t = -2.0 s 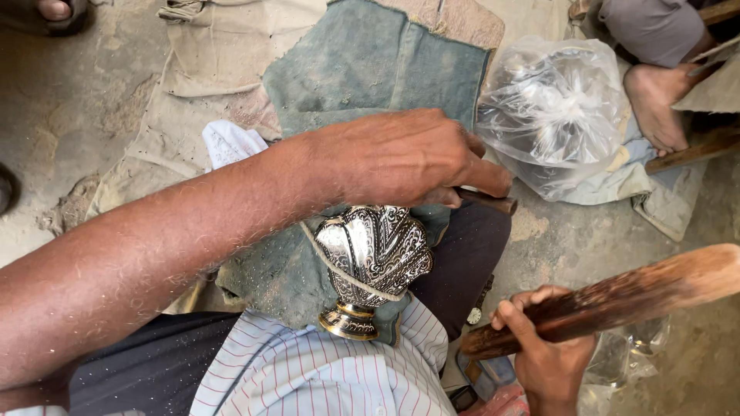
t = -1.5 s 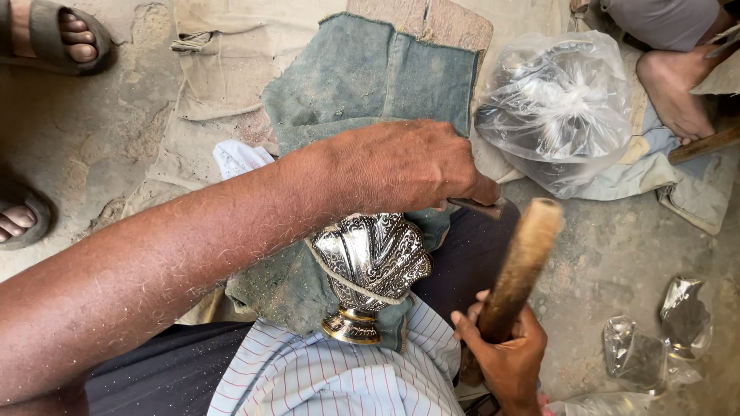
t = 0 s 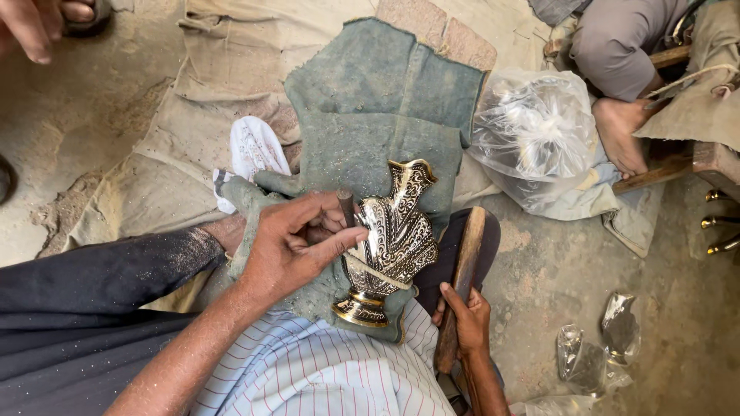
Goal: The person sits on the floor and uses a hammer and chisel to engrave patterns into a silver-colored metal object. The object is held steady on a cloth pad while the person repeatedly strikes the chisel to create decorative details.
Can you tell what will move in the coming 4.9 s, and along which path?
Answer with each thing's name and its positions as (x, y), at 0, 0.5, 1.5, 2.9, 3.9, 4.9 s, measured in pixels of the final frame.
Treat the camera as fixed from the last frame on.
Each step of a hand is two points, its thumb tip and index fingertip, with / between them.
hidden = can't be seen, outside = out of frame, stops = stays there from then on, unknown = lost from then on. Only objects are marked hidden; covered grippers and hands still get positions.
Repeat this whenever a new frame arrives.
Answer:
wooden mallet stick: (459, 289) (465, 287) (575, 237) hidden hidden hidden
small metal chisel: (349, 217) (504, 149) (449, 161) hidden hidden hidden
engraved metal vase: (390, 243) (390, 243) (390, 243) (406, 264) (395, 235) (395, 235)
beige cord: (376, 273) (376, 273) (376, 273) (392, 291) (374, 281) (375, 251)
left hand: (355, 238)/(349, 214) (498, 184)/(511, 142) (446, 188)/(455, 155) (440, 189)/(432, 176) (337, 282)/(354, 247) (303, 258)/(319, 228)
right hand: (445, 286)/(446, 293) (447, 284)/(451, 291) (514, 288)/(538, 258) (424, 304)/(437, 258) (404, 290)/(410, 279) (435, 241)/(436, 218)

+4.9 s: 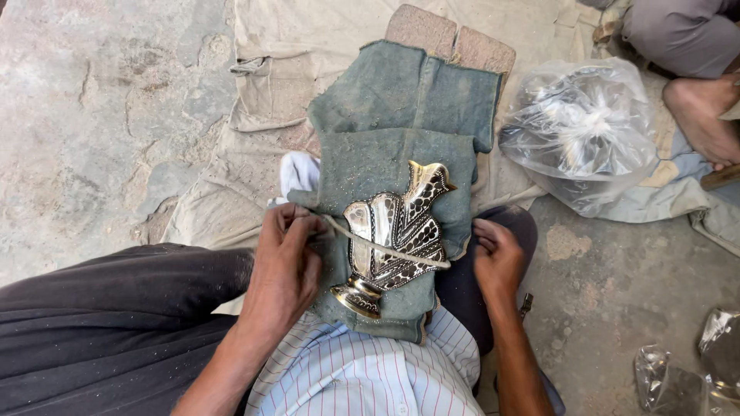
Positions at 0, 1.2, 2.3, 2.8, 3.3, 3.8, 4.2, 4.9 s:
wooden mallet stick: hidden (557, 170) (534, 202) (605, 196) (549, 218) (633, 202) (524, 146) (521, 126)
small metal chisel: hidden (436, 167) (443, 176) (446, 177) (447, 180) (409, 156) stops
left hand: (315, 255)/(327, 227) (433, 194)/(445, 156) (433, 202)/(451, 160) (433, 200)/(456, 163) (436, 196)/(459, 165) (420, 178)/(405, 159) (418, 180)/(408, 141) (422, 184)/(416, 144)
right hand: (468, 240)/(468, 216) (553, 228)/(557, 202) (555, 230)/(556, 206) (554, 237)/(557, 212) (568, 243)/(573, 221) (584, 222)/(581, 200) (603, 170)/(570, 148) (594, 175)/(565, 167)

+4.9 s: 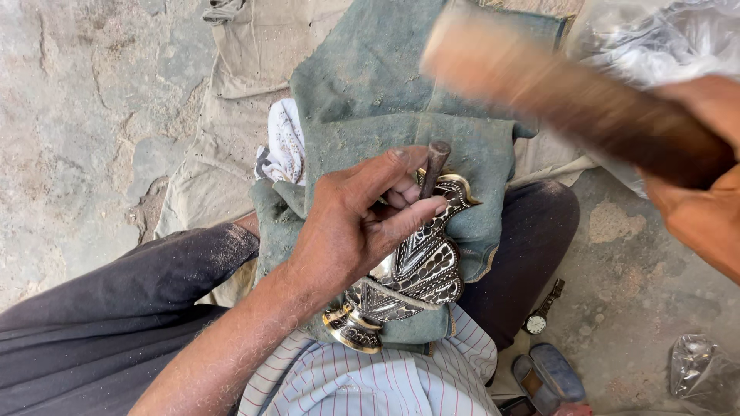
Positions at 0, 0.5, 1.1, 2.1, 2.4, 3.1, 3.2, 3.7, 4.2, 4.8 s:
wooden mallet stick: (578, 98) (687, 82) (701, 88) (620, 81) (615, 110) (631, 96) outside (643, 127) (667, 74) (657, 126)
small metal chisel: (432, 172) (432, 176) (432, 175) (404, 156) (406, 156) (416, 155) (416, 154) (425, 159) stops
left hand: (441, 212)/(435, 156) (437, 215)/(437, 158) (432, 213)/(435, 153) (419, 193)/(404, 153) (421, 189)/(406, 146) (426, 195)/(414, 139) (426, 196)/(416, 138) (428, 198)/(424, 139) stops
right hand: (671, 175)/(631, 159) (679, 207)/(647, 181) (706, 220)/(679, 197) outside outside outside outside outside outside outside

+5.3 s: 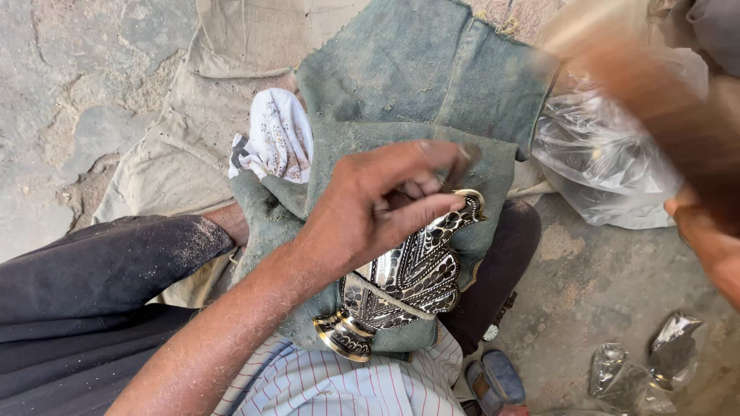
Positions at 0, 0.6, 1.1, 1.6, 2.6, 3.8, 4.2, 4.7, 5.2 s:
wooden mallet stick: (659, 104) (634, 84) outside (661, 118) (693, 81) (700, 147) outside outside outside
small metal chisel: (458, 171) (455, 153) (446, 150) (460, 152) (463, 152) (477, 158) (475, 142) (471, 145) (494, 166)
left hand: (458, 206)/(463, 156) (461, 192)/(456, 143) (455, 189)/(437, 161) (462, 189)/(448, 151) (467, 194)/(465, 152) (472, 199)/(484, 138) (474, 189)/(483, 129) (473, 188)/(475, 137) (486, 201)/(505, 144)
right hand: (710, 198)/(685, 184) (738, 209)/(738, 189) outside outside outside outside outside outside outside

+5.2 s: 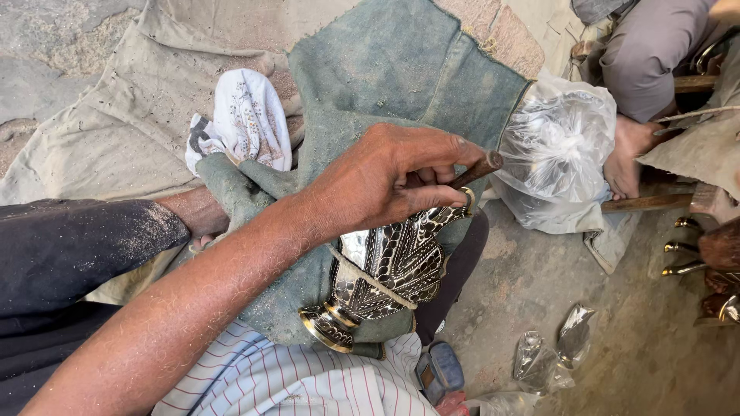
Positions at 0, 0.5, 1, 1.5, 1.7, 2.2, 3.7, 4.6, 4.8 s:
wooden mallet stick: (723, 245) (692, 265) (708, 268) (715, 171) (642, 200) (730, 214) (634, 244) (709, 273) (718, 342)
small metal chisel: (473, 173) (468, 173) (473, 154) (477, 174) (478, 174) (478, 172) (475, 187) (477, 193) (489, 186)
left hand: (463, 205)/(484, 153) (460, 203)/(483, 154) (464, 194)/(480, 145) (465, 201)/(483, 155) (466, 202)/(491, 154) (462, 202)/(493, 158) (461, 210)/(496, 173) (466, 216)/(497, 183) (471, 209)/(504, 175)
right hand: (702, 214)/(673, 206) (708, 215)/(680, 219) (673, 241)/(674, 257) (622, 280)/(659, 249) (620, 281)/(658, 242) (635, 281)/(672, 266) (648, 303)/(665, 299) (632, 303)/(660, 303) (626, 298)/(645, 314)

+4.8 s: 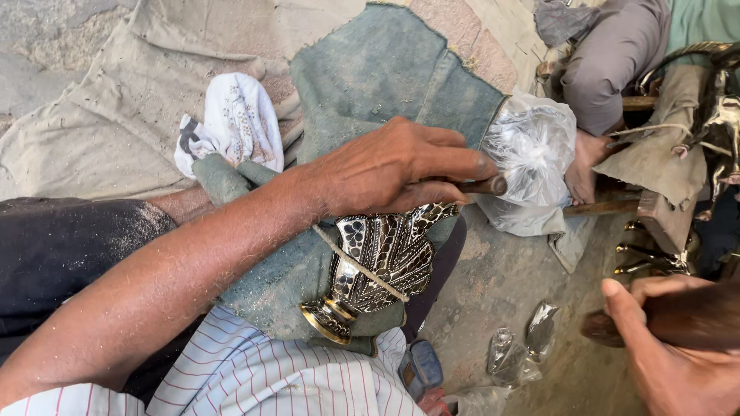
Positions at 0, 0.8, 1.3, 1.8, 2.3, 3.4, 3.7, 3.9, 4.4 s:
wooden mallet stick: (682, 318) (661, 237) (652, 260) (588, 315) (545, 310) (494, 270) (494, 280) (537, 268) (588, 254)
small metal chisel: (478, 186) (475, 194) (495, 180) (503, 225) (502, 242) (492, 203) (500, 205) (479, 198) (487, 204)
left hand: (463, 207)/(490, 176) (465, 213)/(491, 183) (478, 202)/(503, 165) (482, 223)/(522, 212) (489, 224)/(522, 231) (480, 221)/(500, 192) (485, 221)/(501, 195) (473, 219)/(477, 191) (474, 220)/(497, 191)
right hand: (602, 285)/(619, 299) (607, 281)/(628, 269) (576, 275)/(595, 265) (485, 307)/(510, 298) (476, 299)/(491, 301) (442, 304)/(459, 286) (441, 316)/(459, 295) (480, 315)/(502, 304) (522, 296)/(550, 289)

